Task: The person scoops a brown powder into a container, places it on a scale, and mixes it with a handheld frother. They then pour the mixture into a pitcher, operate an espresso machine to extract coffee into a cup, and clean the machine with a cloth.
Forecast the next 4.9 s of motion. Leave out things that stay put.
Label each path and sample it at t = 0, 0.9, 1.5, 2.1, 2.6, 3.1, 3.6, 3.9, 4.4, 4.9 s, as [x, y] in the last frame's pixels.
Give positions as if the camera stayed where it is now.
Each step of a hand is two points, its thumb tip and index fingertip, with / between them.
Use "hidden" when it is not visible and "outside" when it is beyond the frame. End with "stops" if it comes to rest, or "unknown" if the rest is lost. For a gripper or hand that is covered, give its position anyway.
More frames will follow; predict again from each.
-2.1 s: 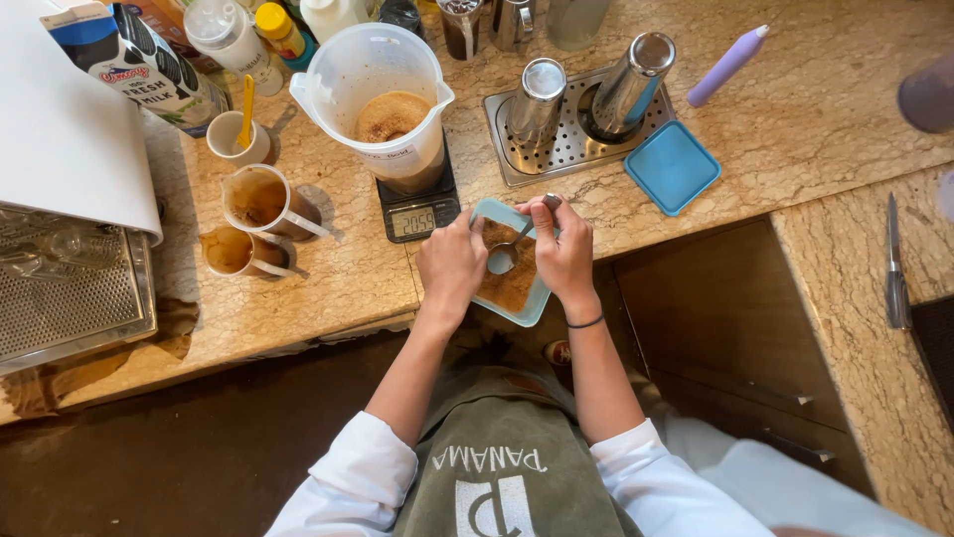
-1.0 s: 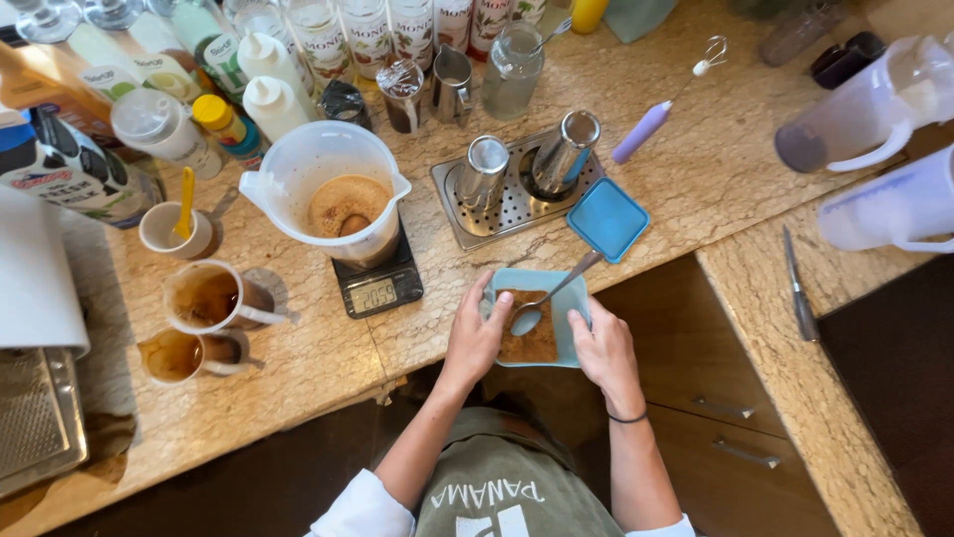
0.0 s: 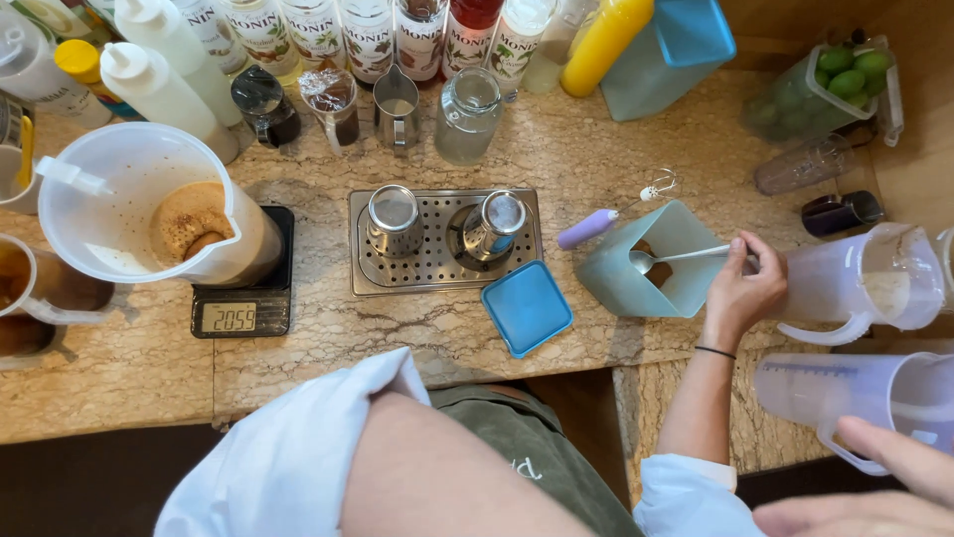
translucent blue powder container: [653, 263] [812, 277] [812, 277] [812, 277] [812, 277] [812, 277] [711, 273] [887, 150] outside [730, 13]
blue square lid: [526, 309] [526, 309] [538, 316] [639, 350] [733, 264] [730, 261] [750, 260] outside outside outside
left hand: outside/[885, 422] [586, 326]/[586, 273] [517, 278]/[522, 271] [635, 296]/[643, 285] [632, 278]/[678, 257] [621, 283]/[667, 248] [581, 319]/[640, 274] [393, 352]/[405, 319] [308, 386]/[304, 356] [70, 316]/[23, 288]
right hand: [741, 243]/[743, 233] [688, 297]/[682, 284] [699, 345]/[720, 328] [633, 395]/[659, 382] [720, 315]/[731, 278] [731, 311]/[724, 270] [664, 288]/[746, 282] [835, 173]/[935, 189] outside [754, 228]/[816, 227]

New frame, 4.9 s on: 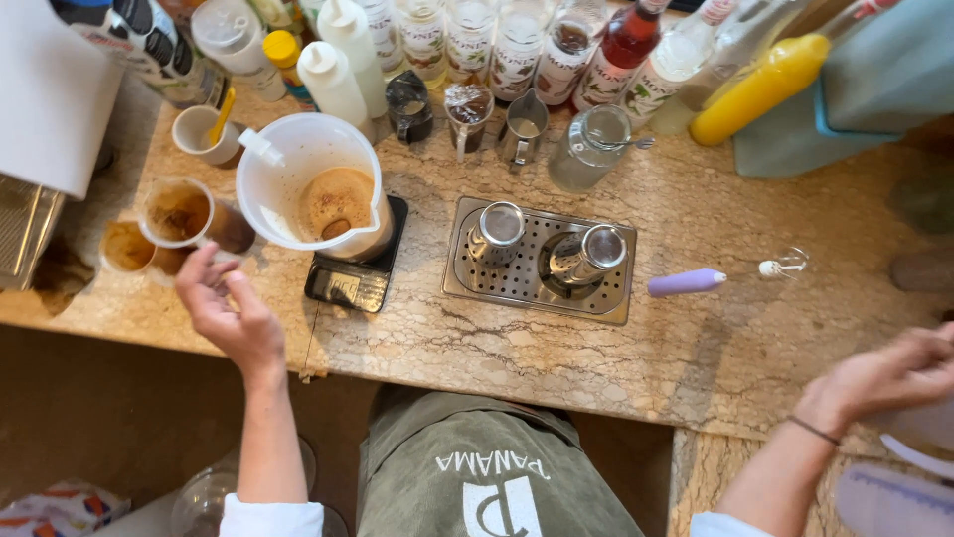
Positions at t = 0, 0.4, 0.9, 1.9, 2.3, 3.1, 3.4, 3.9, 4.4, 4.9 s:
clear plastic mixing pitcher: [316, 189] [323, 194] [331, 196] [459, 339] [456, 316] [443, 302] stops
purple handheld frother: [686, 282] [686, 282] [677, 294] [410, 315] [432, 337] [410, 348] [404, 352] [406, 352] [405, 348] [397, 363]
left hand: [234, 272]/[210, 244] [220, 149]/[249, 136] [236, 207]/[259, 244] [347, 337]/[337, 368] [354, 344]/[349, 376] [353, 355]/[351, 387] stops
right hand: [870, 321]/[946, 335] [708, 314]/[657, 311] [696, 278]/[694, 281] [410, 343]/[431, 292] [418, 355]/[427, 314] [387, 357]/[410, 320] [382, 357]/[409, 310] [384, 357]/[411, 310] [380, 355]/[410, 312] [379, 372]/[413, 308]

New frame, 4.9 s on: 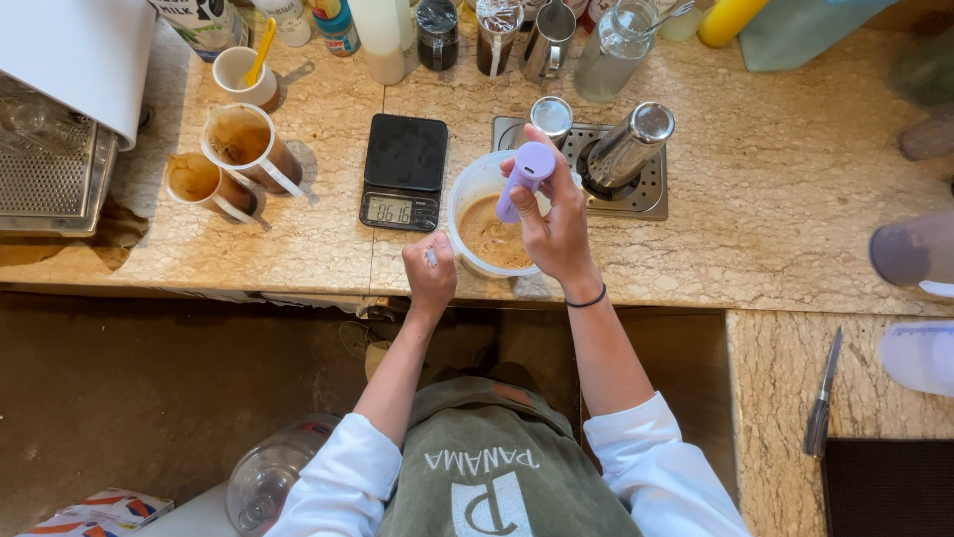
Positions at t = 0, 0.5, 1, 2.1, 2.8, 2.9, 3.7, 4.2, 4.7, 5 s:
purple handheld frother: [526, 178] [536, 174] [538, 178] [536, 186] [543, 178] [544, 178] [537, 176] [515, 193] [521, 192] [543, 182]
right hand: [512, 186]/[532, 127] [527, 181]/[548, 124] [530, 183]/[549, 127] [535, 186]/[552, 131] [539, 180]/[556, 128] [539, 179]/[556, 129] [526, 181]/[544, 132] [500, 195]/[511, 156] [509, 192]/[520, 152] [532, 187]/[552, 133]

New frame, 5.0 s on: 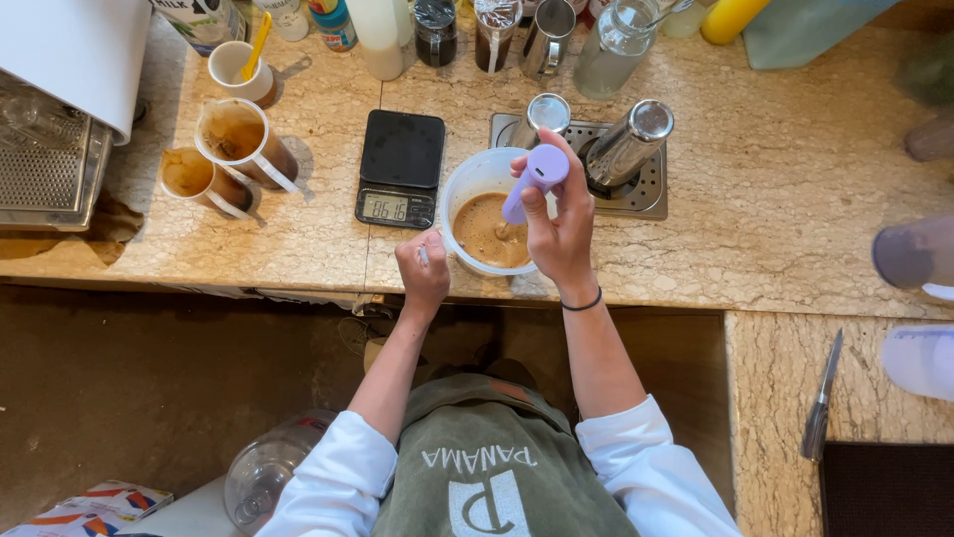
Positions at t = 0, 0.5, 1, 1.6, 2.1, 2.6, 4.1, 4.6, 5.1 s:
purple handheld frother: [535, 180] [566, 180] [543, 165] [548, 174] stops
right hand: [523, 185]/[545, 131] [536, 152]/[539, 166] [506, 134]/[508, 167] [514, 143]/[517, 176] stops

